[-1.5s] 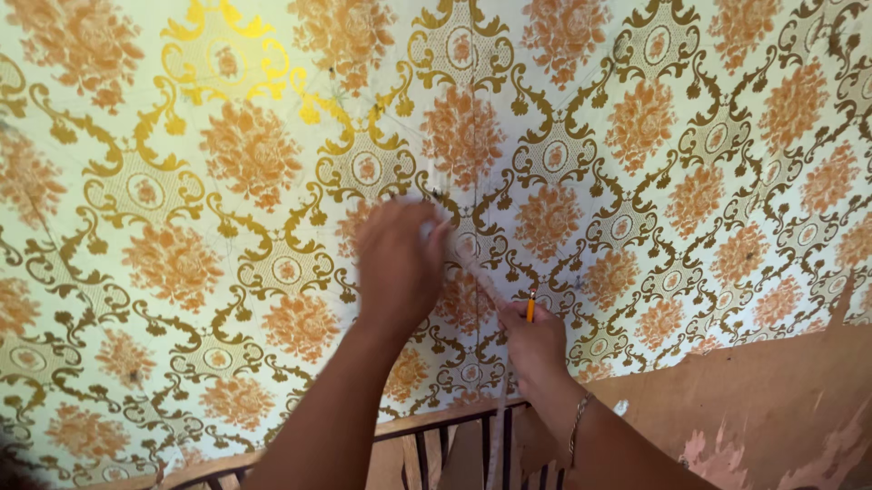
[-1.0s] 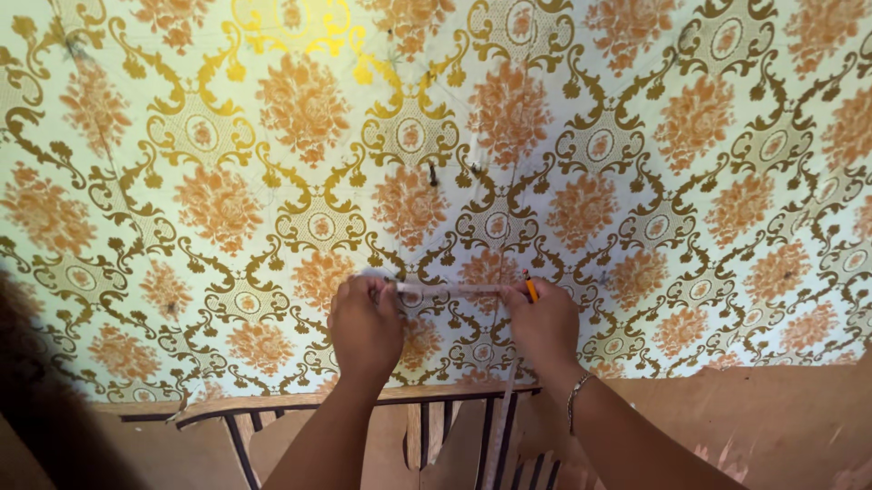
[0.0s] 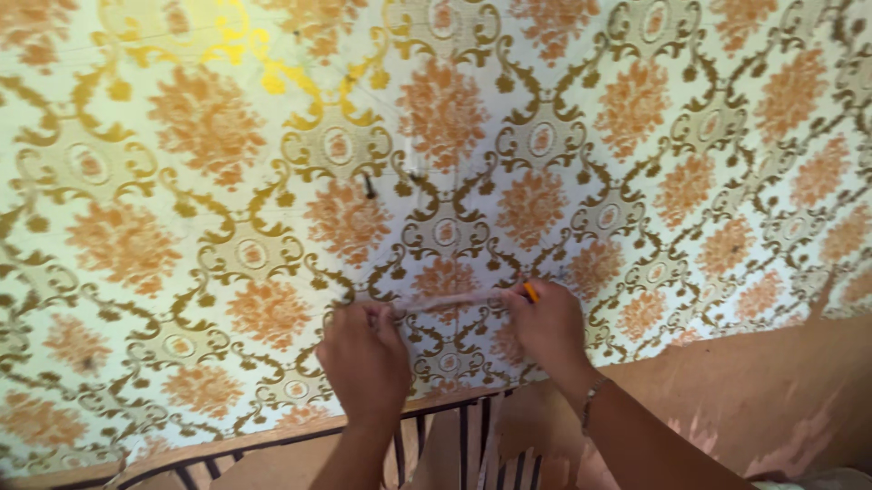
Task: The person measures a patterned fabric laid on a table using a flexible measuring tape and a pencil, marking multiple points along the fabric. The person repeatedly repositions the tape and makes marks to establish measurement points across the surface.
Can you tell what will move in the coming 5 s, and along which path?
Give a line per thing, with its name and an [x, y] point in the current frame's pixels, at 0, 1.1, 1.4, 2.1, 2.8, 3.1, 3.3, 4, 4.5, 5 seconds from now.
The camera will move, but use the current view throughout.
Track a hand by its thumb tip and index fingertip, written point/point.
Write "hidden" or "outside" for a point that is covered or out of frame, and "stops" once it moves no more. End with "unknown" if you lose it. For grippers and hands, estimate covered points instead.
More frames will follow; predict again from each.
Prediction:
pale pink flexible measuring tape: [477, 295] [568, 285] [578, 261] [590, 247] [631, 121] [631, 119] [632, 115] [646, 152] [616, 145] [552, 153]
orange pencil with eraser: [531, 293] [604, 309] [583, 327] [595, 306] [652, 175] [647, 180] [653, 186] outside outside outside
left hand: [388, 311]/[379, 318] [519, 237]/[513, 237] [597, 169]/[591, 162] [610, 155]/[605, 150] outside outside outside outside outside outside
right hand: [503, 293]/[514, 299] [574, 303]/[570, 310] [569, 294]/[564, 306] [578, 273]/[576, 284] [620, 154]/[622, 162] [623, 147]/[625, 164] [627, 152]/[634, 159] outside/[685, 9] outside/[633, 1] outside/[570, 7]

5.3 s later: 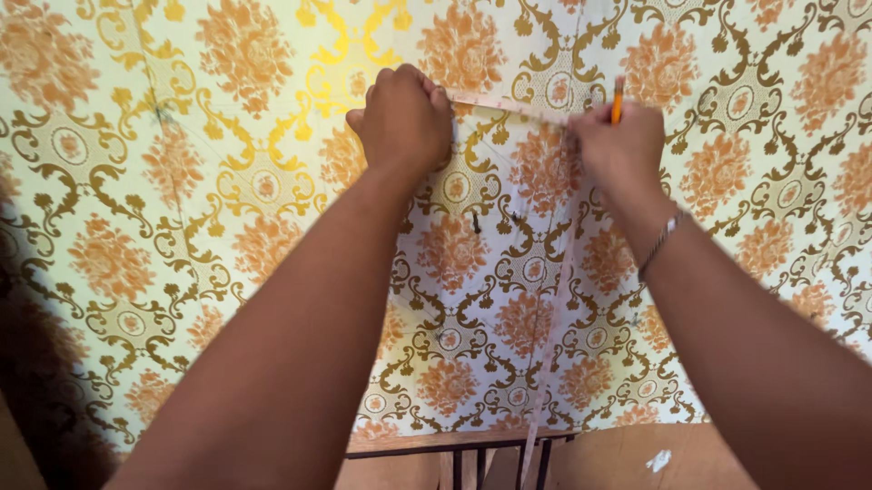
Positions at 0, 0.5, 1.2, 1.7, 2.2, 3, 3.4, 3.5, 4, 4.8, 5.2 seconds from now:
pale pink flexible measuring tape: [572, 225] [441, 237] [464, 235] [553, 272] [549, 262] [547, 282] [543, 283] [542, 284] [487, 264] [517, 286] [529, 322]
orange pencil with eraser: [616, 112] [472, 262] [497, 258] [581, 200] [577, 197] [562, 200] [555, 197] [562, 199] [536, 224] [583, 281] [547, 383]
left hand: [435, 88]/[426, 92] [432, 119]/[426, 118] [422, 118]/[416, 122] [444, 106]/[436, 110] [450, 106]/[443, 107] [408, 192]/[397, 191] [401, 193]/[393, 195] [400, 201]/[390, 202] [422, 320]/[415, 329] [429, 289]/[418, 297] [532, 224]/[528, 216]
right hand: [577, 116]/[584, 127] [442, 258]/[439, 260] [468, 253]/[465, 257] [547, 200]/[549, 211] [542, 200]/[548, 212] [530, 211]/[541, 218] [525, 210]/[537, 218] [530, 209]/[537, 216] [511, 238]/[524, 233] [549, 282]/[562, 291] [527, 352]/[526, 363]

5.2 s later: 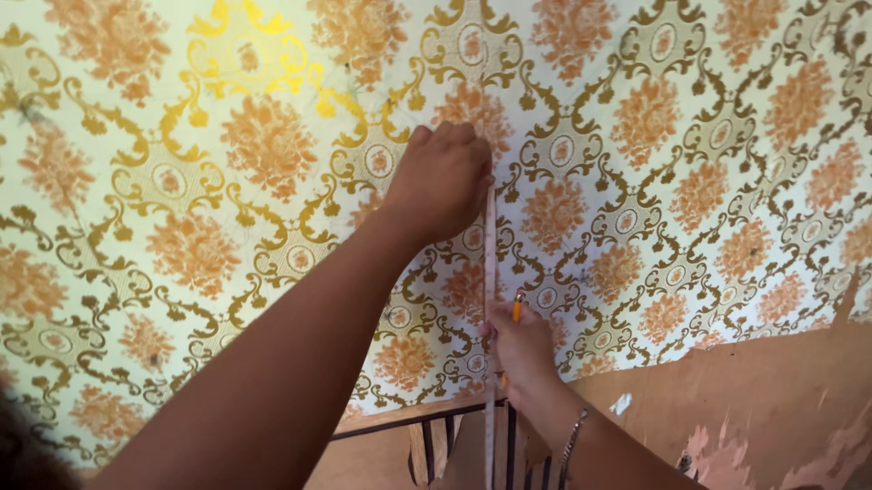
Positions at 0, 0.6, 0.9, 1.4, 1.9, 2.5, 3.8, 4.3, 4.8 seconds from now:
pale pink flexible measuring tape: [490, 279] [496, 273] [502, 265] [573, 250] [577, 248] [628, 264] [643, 168] [645, 159] [578, 265]
orange pencil with eraser: [512, 335] [513, 327] [526, 324] [617, 275] [618, 278] [658, 192] [671, 27] [676, 24] [606, 202]
left hand: [486, 178]/[481, 169] [502, 179]/[499, 175] [500, 179]/[496, 178] [524, 181]/[515, 175] [529, 184]/[522, 177] [502, 174]/[493, 172] [510, 160]/[497, 163] [506, 161]/[495, 162] [423, 192]/[410, 190]
right hand: [492, 307]/[491, 318] [493, 295]/[490, 305] [504, 297]/[502, 304] [586, 267]/[587, 274] [588, 269]/[587, 280] [624, 189]/[627, 200] [629, 52]/[643, 55] [631, 51]/[647, 56] [570, 206]/[573, 217]

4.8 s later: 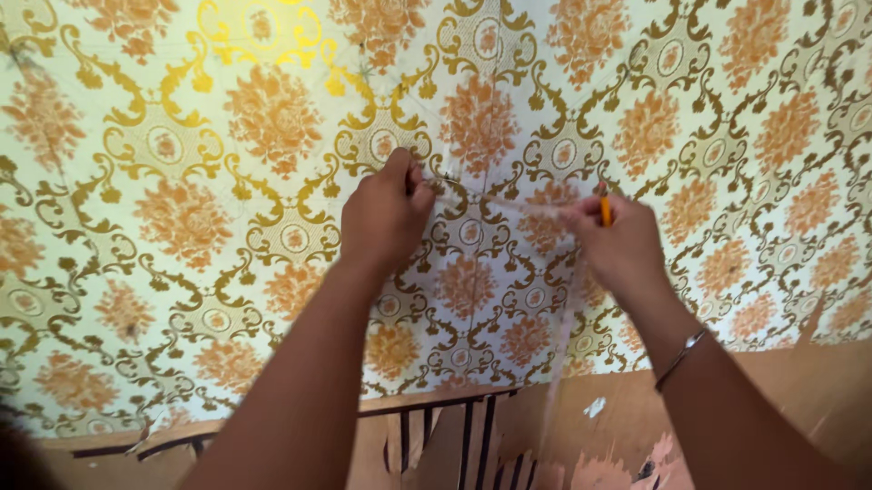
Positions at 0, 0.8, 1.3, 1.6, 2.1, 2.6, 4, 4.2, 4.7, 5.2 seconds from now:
pale pink flexible measuring tape: [575, 272] [527, 278] [579, 312] [595, 260] [602, 260] [538, 371] [493, 293] [491, 293] [492, 293] [476, 312]
orange pencil with eraser: [605, 212] [586, 315] [650, 369] [689, 327] [725, 293] [604, 321] [588, 318] [585, 317] [587, 315] [569, 336]
left hand: [426, 188]/[413, 184] [422, 197]/[409, 199] [427, 196]/[415, 198] [431, 203]/[420, 204] [379, 211]/[375, 225] [406, 318]/[422, 321] [333, 288]/[343, 320] [325, 290]/[337, 306] [306, 293]/[312, 290] [260, 299]/[256, 295]
right hand: [569, 214]/[571, 224] [545, 290]/[544, 303] [614, 335]/[612, 349] [679, 288]/[680, 305] [681, 269]/[674, 278] [559, 339]/[559, 352] [560, 285]/[564, 302] [556, 283]/[557, 301] [554, 290]/[548, 300] [532, 311]/[532, 332]

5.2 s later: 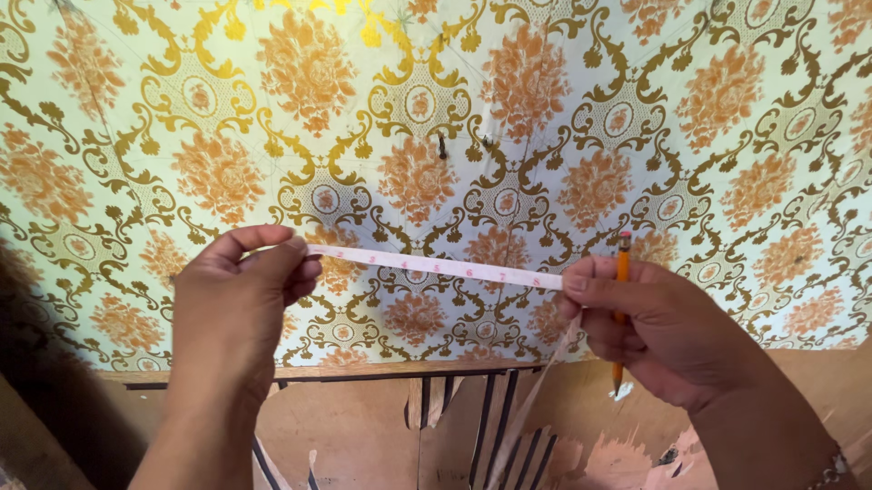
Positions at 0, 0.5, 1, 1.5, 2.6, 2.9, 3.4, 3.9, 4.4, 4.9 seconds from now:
pale pink flexible measuring tape: [518, 276] [529, 240] [527, 251] [524, 252] [425, 323] [434, 322] [435, 325] [428, 321] [434, 318] [432, 314]
orange pencil with eraser: [620, 313] [676, 269] [705, 272] [708, 278] [717, 291] [698, 217] [593, 156] [608, 156] [602, 153] [588, 145]
left hand: [295, 243]/[291, 238] [254, 223]/[265, 225] [279, 250]/[282, 235] [282, 245]/[281, 235] [445, 194]/[439, 219] [468, 141]/[450, 157] [452, 123]/[451, 143] stops
right hand: [579, 282]/[578, 303] [623, 245]/[619, 252] [646, 266]/[655, 257] [643, 269]/[659, 263] [728, 240]/[674, 255] [704, 170]/[647, 201] [578, 148]/[569, 139] [588, 142]/[577, 140] [585, 146]/[571, 140] [573, 144]/[566, 133]

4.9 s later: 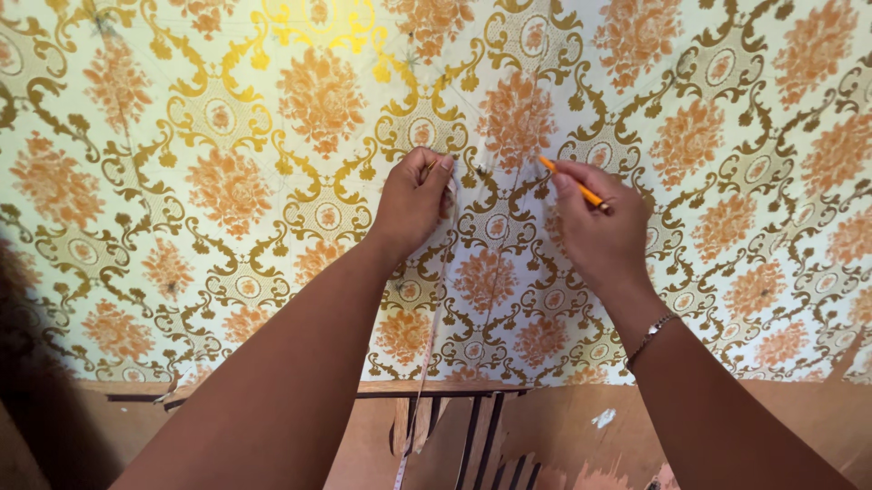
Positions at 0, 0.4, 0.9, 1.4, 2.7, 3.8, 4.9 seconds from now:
orange pencil with eraser: [574, 184] [586, 195] [589, 208] [568, 207] [607, 71] [618, 60] [542, 314]
left hand: [450, 160]/[449, 178] [451, 160]/[450, 179] [447, 162]/[448, 180] [468, 175]/[462, 188] [466, 180]/[452, 192] [466, 180]/[454, 192] [480, 177]/[469, 188]
right hand: [561, 182]/[555, 173] [570, 190]/[561, 179] [575, 194]/[567, 184] [562, 202]/[554, 190] [596, 59]/[577, 54] [609, 45]/[589, 46] [535, 312]/[533, 297]

